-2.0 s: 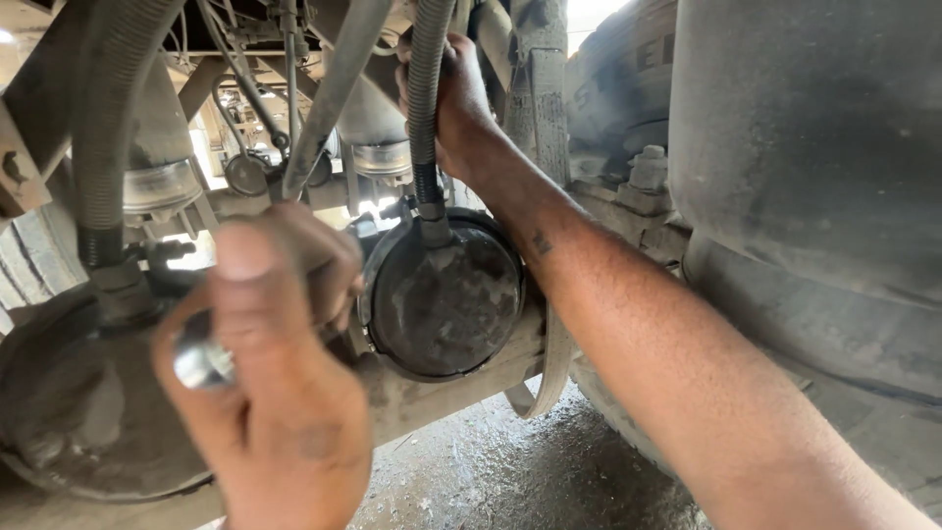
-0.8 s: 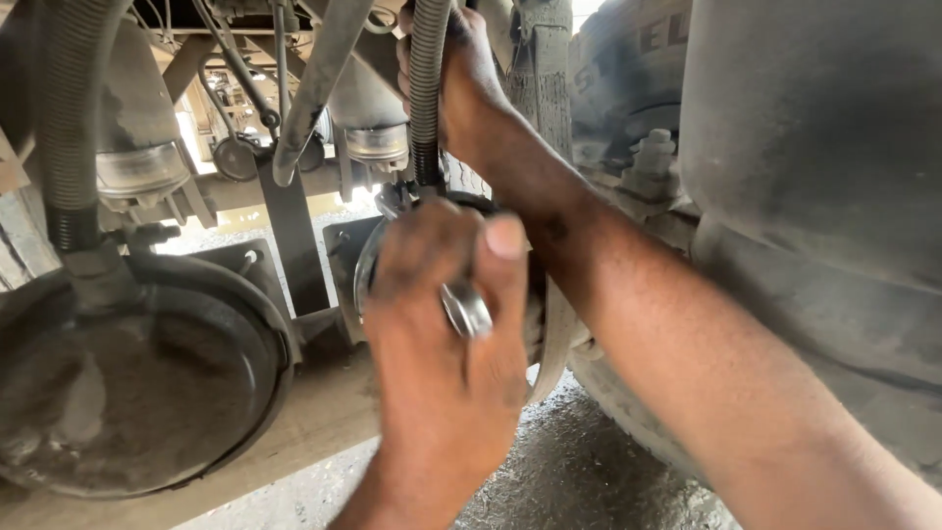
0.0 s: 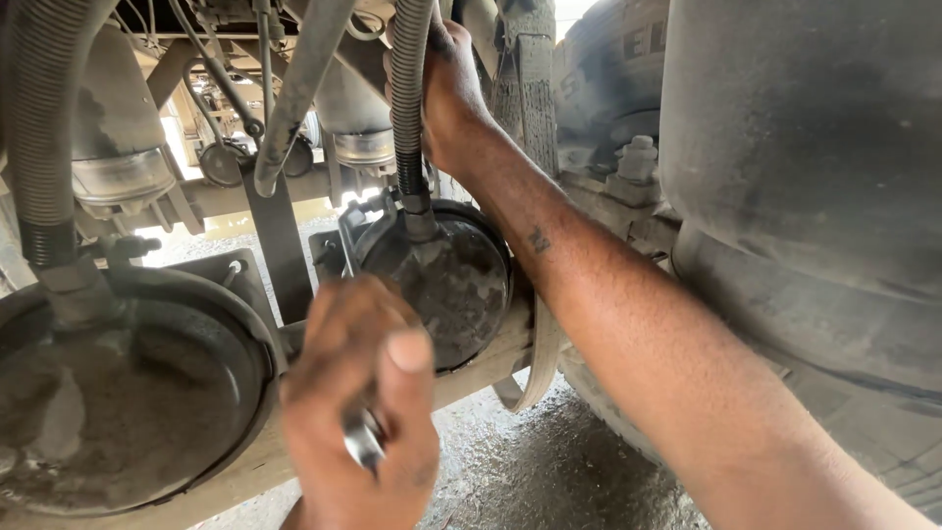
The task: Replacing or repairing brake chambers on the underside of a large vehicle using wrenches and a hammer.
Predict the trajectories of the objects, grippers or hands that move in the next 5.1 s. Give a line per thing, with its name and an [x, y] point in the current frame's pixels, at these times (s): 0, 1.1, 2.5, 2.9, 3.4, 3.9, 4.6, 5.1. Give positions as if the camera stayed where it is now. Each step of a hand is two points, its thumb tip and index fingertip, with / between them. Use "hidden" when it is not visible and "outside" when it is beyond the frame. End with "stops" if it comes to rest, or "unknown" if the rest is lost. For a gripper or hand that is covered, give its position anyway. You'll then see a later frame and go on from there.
silver ring wrench: [356, 331] [457, 184] [312, 327] [454, 271] [399, 133] [420, 187] [416, 315] [383, 340]
left hand: [420, 329]/[421, 365] [488, 169]/[520, 165] [288, 307]/[367, 332] [465, 228]/[493, 265] [429, 151]/[480, 146] [445, 153]/[470, 201] [512, 394]/[468, 391] [471, 339]/[455, 368]
right hand: [410, 4]/[401, 42] [407, 5]/[389, 41] [399, 24]/[385, 47] [401, 18]/[388, 47] [367, 2]/[363, 44] [385, 21]/[389, 76] [416, 6]/[389, 50] [398, 20]/[397, 48]

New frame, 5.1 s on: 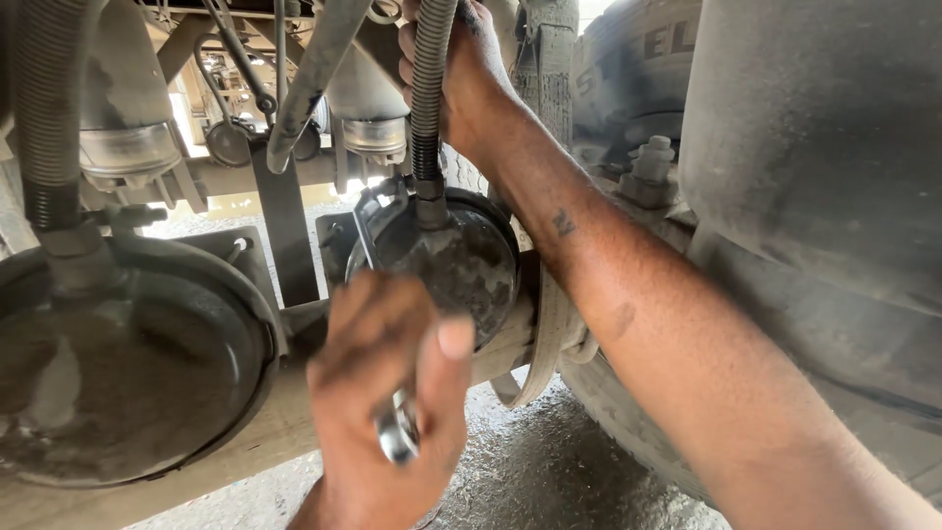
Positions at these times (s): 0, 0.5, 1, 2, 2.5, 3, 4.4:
silver ring wrench: [381, 327] [400, 155] [420, 177] [368, 344] [458, 254] [409, 148] [386, 315]
left hand: [478, 332]/[457, 362] [452, 80]/[492, 190] [444, 120]/[479, 168] [470, 383]/[441, 396] [496, 170]/[490, 260] [446, 84]/[476, 190] [476, 337]/[458, 365]
right hand: outside/[412, 21] [434, 3]/[417, 10] outside/[413, 21] outside/[396, 20] outside/[405, 26] outside/[417, 10] outside/[402, 26]

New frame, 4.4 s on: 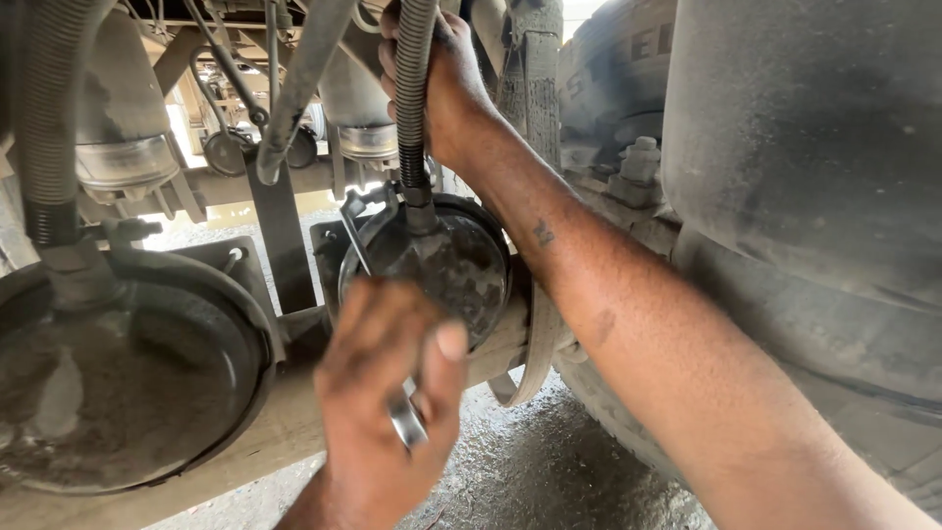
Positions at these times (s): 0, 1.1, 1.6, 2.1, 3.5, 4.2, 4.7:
silver ring wrench: [378, 317] [376, 103] [393, 181] [413, 310] [413, 148] [413, 310] [394, 339]
left hand: [465, 335]/[450, 364] [437, 94]/[462, 182] [460, 144]/[460, 231] [508, 391]/[482, 396] [455, 71]/[471, 191] [499, 395]/[459, 389] [448, 261]/[443, 328]
right hand: [402, 4]/[390, 36] [405, 20]/[371, 34] outside/[385, 32] [386, 17]/[379, 41] [404, 7]/[384, 39] [427, 6]/[408, 54] [433, 11]/[398, 37]

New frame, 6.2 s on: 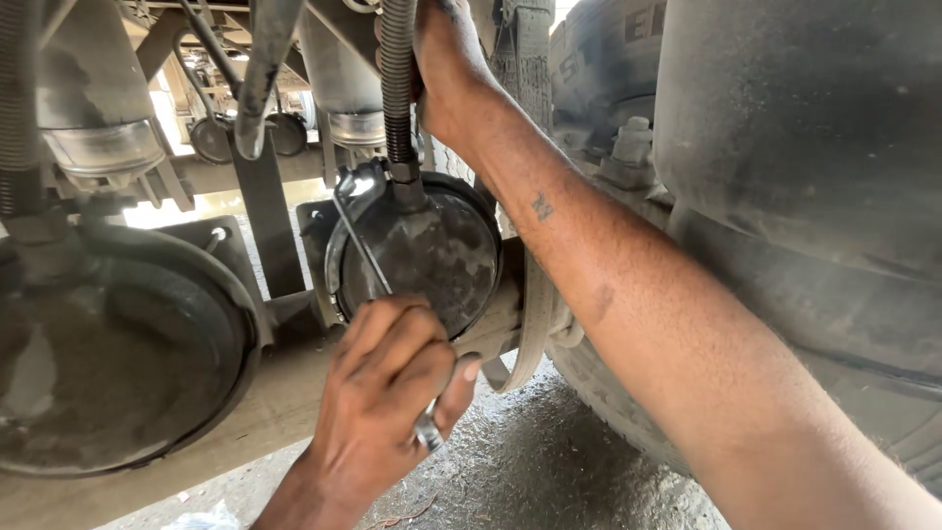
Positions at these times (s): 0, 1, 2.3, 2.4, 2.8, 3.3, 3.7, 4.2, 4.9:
silver ring wrench: [383, 289] [368, 62] [382, 285] [381, 270] [364, 50] [411, 225] [402, 290] [367, 289] [381, 71]
left hand: [479, 358]/[442, 377] [441, 51]/[446, 143] [464, 308]/[449, 348] [453, 261]/[443, 321] [419, 41]/[443, 142] [460, 171]/[462, 238] [477, 376]/[441, 376] [427, 281]/[431, 316] [438, 55]/[451, 163]
right hand: outside/[392, 17] [423, 14]/[411, 8] outside/[383, 11] outside/[382, 12] [395, 15]/[403, 16] outside/[382, 20] outside/[397, 36] outside/[386, 14] [424, 22]/[409, 18]

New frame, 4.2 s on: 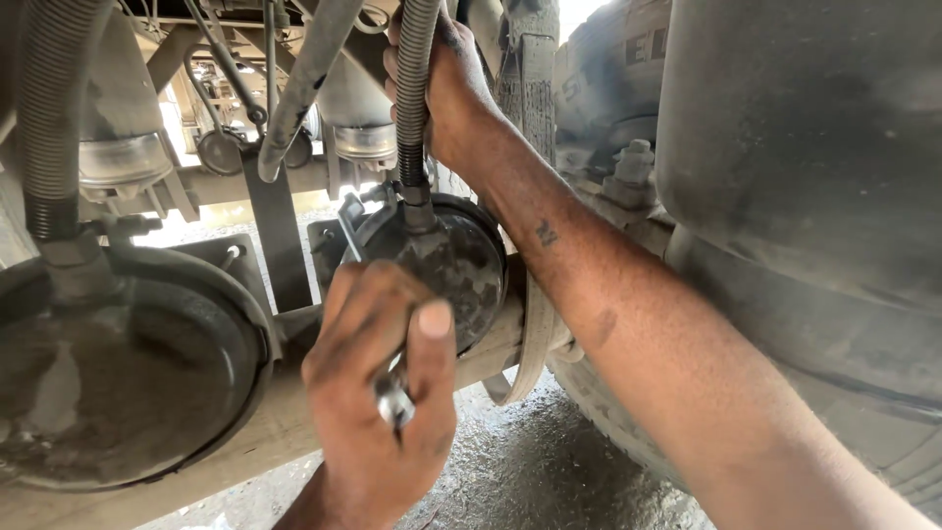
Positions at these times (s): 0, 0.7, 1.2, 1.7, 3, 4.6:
silver ring wrench: [374, 317] [393, 106] [411, 178] [416, 314] [356, 483] hidden
left hand: [435, 310]/[437, 342] [450, 91]/[461, 195] [472, 136]/[460, 243] [491, 384]/[466, 395] [347, 451]/[374, 466] outside
right hand: [411, 6]/[394, 37] [430, 42]/[415, 37] [425, 6]/[397, 33] [406, 30]/[389, 47] [398, 501]/[401, 529] outside

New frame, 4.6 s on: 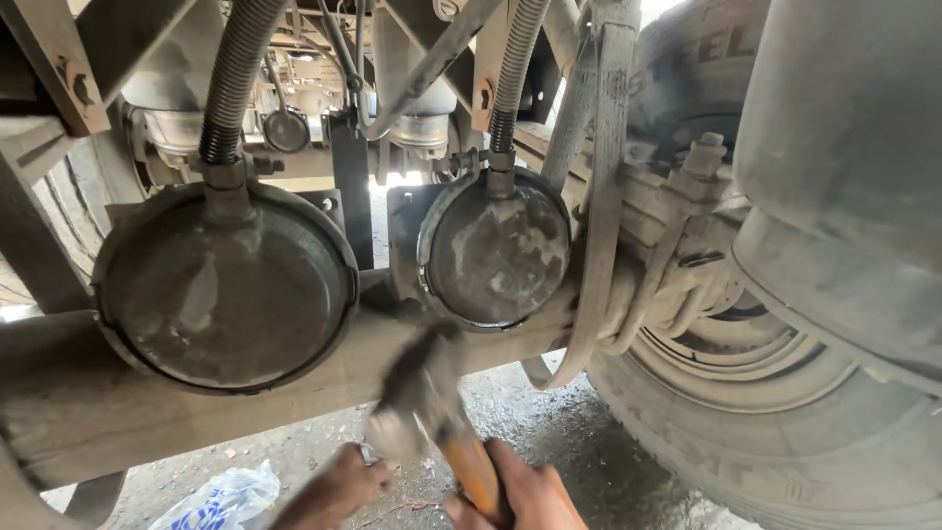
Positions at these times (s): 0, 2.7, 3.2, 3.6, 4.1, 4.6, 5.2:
silver ring wrench: hidden hidden hidden [419, 453] [379, 171] [392, 140] [394, 166]
wooden-handled hammer: [446, 427] [390, 442] hidden hidden hidden hidden hidden
right hand: [456, 504]/[468, 449] [464, 460]/[457, 446] unknown

